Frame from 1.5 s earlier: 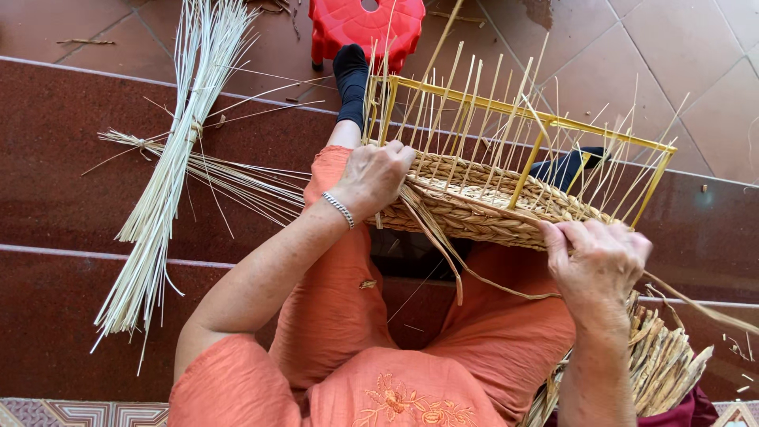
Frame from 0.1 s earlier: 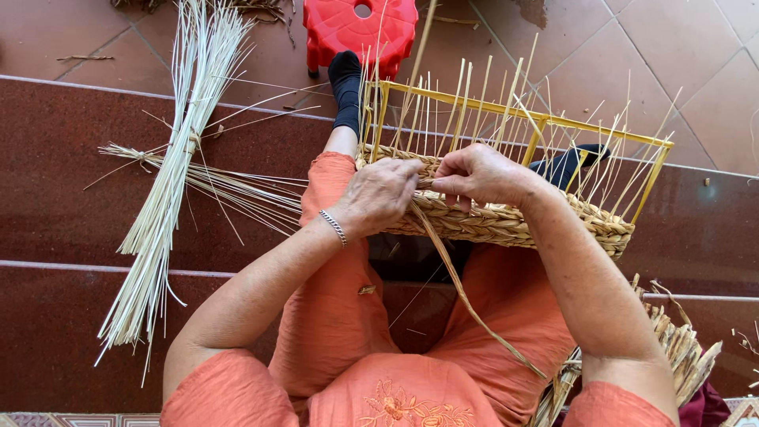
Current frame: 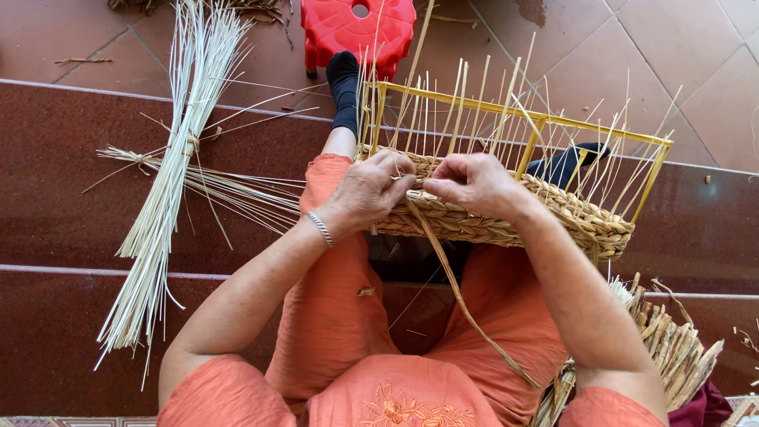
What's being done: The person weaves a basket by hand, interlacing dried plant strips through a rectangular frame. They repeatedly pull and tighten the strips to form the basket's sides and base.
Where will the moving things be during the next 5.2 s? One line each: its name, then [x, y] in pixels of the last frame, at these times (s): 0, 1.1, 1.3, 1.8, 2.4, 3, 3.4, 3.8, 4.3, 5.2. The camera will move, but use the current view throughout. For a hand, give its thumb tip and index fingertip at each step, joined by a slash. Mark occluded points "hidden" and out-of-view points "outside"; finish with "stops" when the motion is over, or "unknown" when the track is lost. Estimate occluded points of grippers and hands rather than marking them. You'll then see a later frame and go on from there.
woven basket with yellow rectangular frame: [498, 199] [501, 192] [499, 188] [502, 190] [500, 189] [505, 194] [495, 198] [473, 192] [466, 190] [495, 190]
long dried plant strip with dark tip: hidden hidden hidden hidden hidden hidden hidden [639, 338] [656, 345] [649, 352]
left hand: [410, 184]/[409, 174] [411, 173]/[409, 161] [405, 174]/[406, 139] [413, 194]/[430, 179] [432, 196]/[423, 190] [409, 195]/[415, 193] [414, 178]/[419, 169] [414, 175]/[409, 170] [406, 176]/[401, 170] [425, 172]/[419, 142]
right hand: [429, 182]/[436, 186] [449, 215]/[459, 219] [462, 207]/[467, 209] [483, 189]/[484, 186] [478, 189]/[488, 185] [444, 187]/[468, 195] [510, 240]/[528, 251] [641, 319]/[642, 319] [664, 321]/[667, 326] [652, 288]/[645, 285]

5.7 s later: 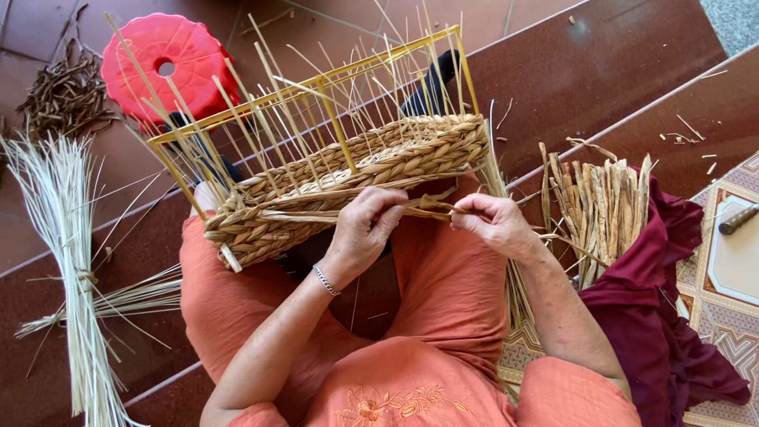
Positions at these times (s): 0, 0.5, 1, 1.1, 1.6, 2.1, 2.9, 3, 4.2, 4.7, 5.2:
woven basket with yellow rectangular frame: [344, 168] [344, 168] [344, 168] [344, 168] [355, 157] [356, 161] [361, 155] [361, 156] [355, 154] stops
long dried plant strip with dark tip: [528, 234] [505, 235] [472, 254] [477, 256] [390, 202] [387, 209] [405, 194] [408, 189] [389, 186] [408, 187] [417, 163]
left hand: [401, 211]/[400, 187] [386, 240]/[383, 231] [328, 276]/[326, 268] [321, 274]/[317, 265] [252, 212]/[241, 200] [253, 231]/[250, 232] [261, 193]/[265, 187] [277, 194]/[279, 194] [275, 214]/[268, 202] [280, 186]/[261, 153] [285, 203]/[294, 178]
right hand: [457, 217]/[452, 212] [414, 248]/[410, 221] [341, 282]/[341, 269] [351, 263]/[351, 257] [309, 183]/[307, 173] [274, 207]/[281, 201] [318, 224]/[320, 211] [320, 215]/[321, 201] [299, 192]/[312, 175] [310, 204]/[321, 184] [331, 187]/[322, 174]

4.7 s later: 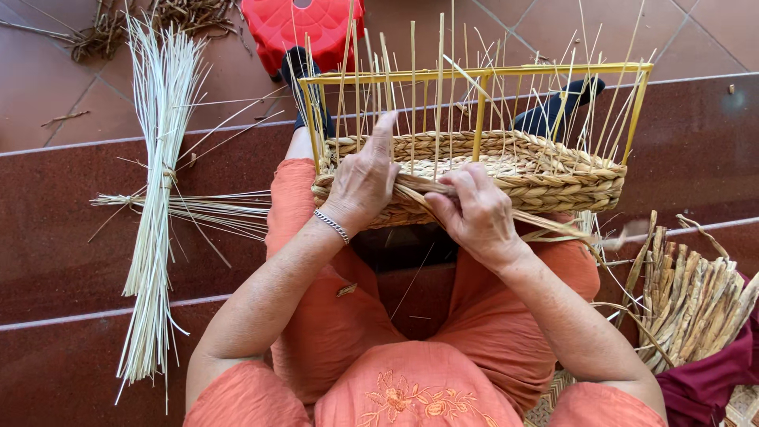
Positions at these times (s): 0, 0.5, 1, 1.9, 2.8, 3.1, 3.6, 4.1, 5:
long dried plant strip with dark tip: [534, 219] [561, 202] [543, 182] [543, 214] [584, 209] [529, 262] [537, 277] [565, 231] [605, 234]
left hand: [391, 164]/[388, 125] [397, 185]/[415, 164] [423, 179]/[422, 166] [412, 161]/[403, 105] [436, 203]/[437, 181] [438, 182]/[441, 163] [426, 181]/[422, 174] [418, 165]/[427, 157] [461, 177]/[465, 154]
right hand: [426, 198]/[445, 183] [457, 189]/[454, 175] [455, 168]/[458, 175] [447, 201]/[463, 181] [460, 175]/[460, 167] [464, 177]/[465, 175] [443, 183]/[461, 181] [480, 213]/[482, 191] [497, 169]/[496, 177]

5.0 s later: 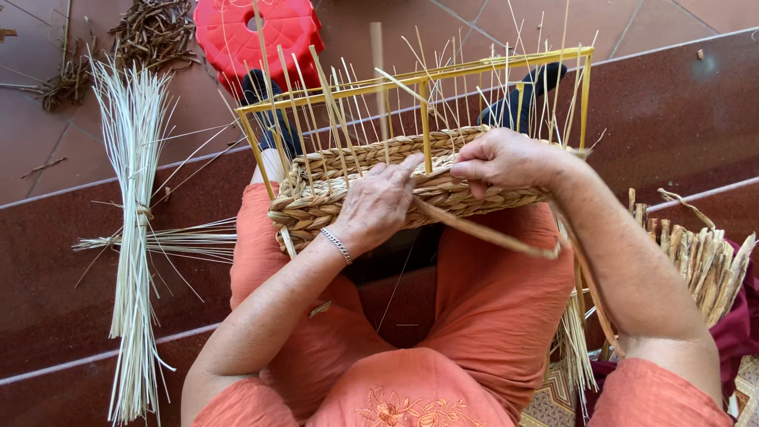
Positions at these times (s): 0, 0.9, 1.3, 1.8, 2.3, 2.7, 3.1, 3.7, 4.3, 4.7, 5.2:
woven basket with yellow rectangular frame: [427, 166] [426, 169] [426, 169] [427, 169] [423, 172] [426, 172] [431, 174] [427, 177] [396, 195] [373, 187] [378, 185]
long dried plant strip with dark tip: [563, 225] [528, 211] [535, 226] [521, 214] [504, 230] [503, 237] [497, 244] [483, 302] stops
left hand: [416, 184]/[416, 160] [412, 170]/[396, 129] [410, 188]/[423, 172] [418, 177]/[412, 158] [412, 166]/[422, 159] [411, 178]/[418, 157] [288, 190]/[261, 175] [278, 189]/[270, 188] [243, 190]/[235, 191] [240, 187]/[240, 189] [248, 184]/[251, 184]
right hand: [451, 170]/[455, 178] [443, 195]/[455, 182] [476, 223]/[489, 211] [473, 168]/[476, 165] [433, 145]/[428, 119] [441, 147]/[442, 148] [489, 178]/[489, 185] [577, 168]/[591, 134] [541, 203]/[540, 202] [618, 203]/[591, 200] [632, 233]/[634, 236]

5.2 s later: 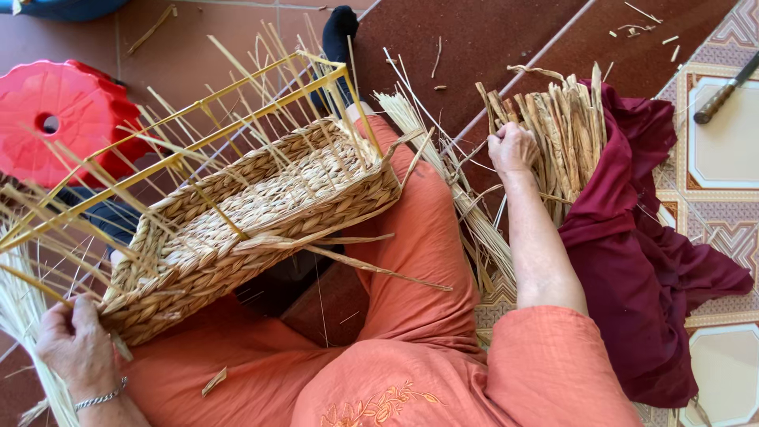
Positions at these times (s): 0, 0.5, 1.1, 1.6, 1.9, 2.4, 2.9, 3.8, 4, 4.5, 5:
woven basket with yellow rectangular frame: [237, 213] [233, 217] [230, 215] [230, 215] [229, 213] [223, 217] [224, 215] [236, 210] [234, 212] [233, 213] [221, 219]
long tan dried plant strip: [512, 154] [487, 190] [397, 192] [400, 194] [410, 192] [398, 196] [404, 197] [412, 191] [395, 194] [403, 179] [397, 174]
left hand: [83, 294]/[90, 291] [223, 276]/[217, 263] [259, 265]/[255, 254] [251, 243]/[253, 222] [261, 236]/[252, 192] [283, 243]/[267, 216] [271, 240]/[255, 209] [264, 214]/[244, 198] [260, 211]/[216, 179] [260, 214]/[262, 203] [281, 239]/[277, 207]
right hand: [490, 124]/[492, 126] [409, 126]/[409, 122] [300, 226]/[309, 224] [300, 245]/[296, 228] [309, 231]/[308, 215] [268, 238]/[255, 232] [292, 213]/[310, 207] [327, 217]/[338, 205] [407, 176]/[404, 175] [341, 241]/[340, 217] [310, 215]/[305, 204]

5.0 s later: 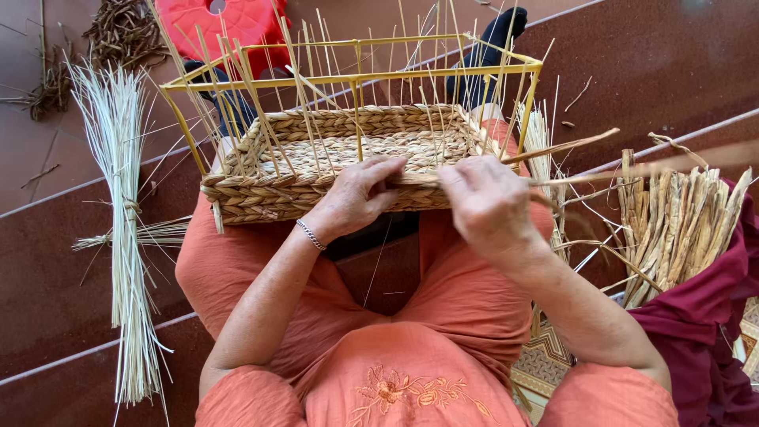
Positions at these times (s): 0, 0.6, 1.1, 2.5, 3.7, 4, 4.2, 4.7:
long tan dried plant strip: [540, 181] [542, 165] [539, 190] [549, 171] [572, 184] [568, 163] [562, 194] [556, 203]
left hand: [392, 191]/[404, 162] [409, 182]/[405, 165] [405, 162]/[399, 139] [415, 185]/[418, 178] [438, 160]/[445, 153] [435, 205]/[447, 174] [451, 189]/[443, 174] [432, 180]/[442, 174]
right hand: [440, 182]/[442, 170] [441, 184]/[454, 168] [433, 180]/[450, 169] [437, 173]/[453, 166] [476, 196]/[486, 187] [469, 165]/[471, 159] [474, 174]/[485, 175] [454, 170]/[477, 170]

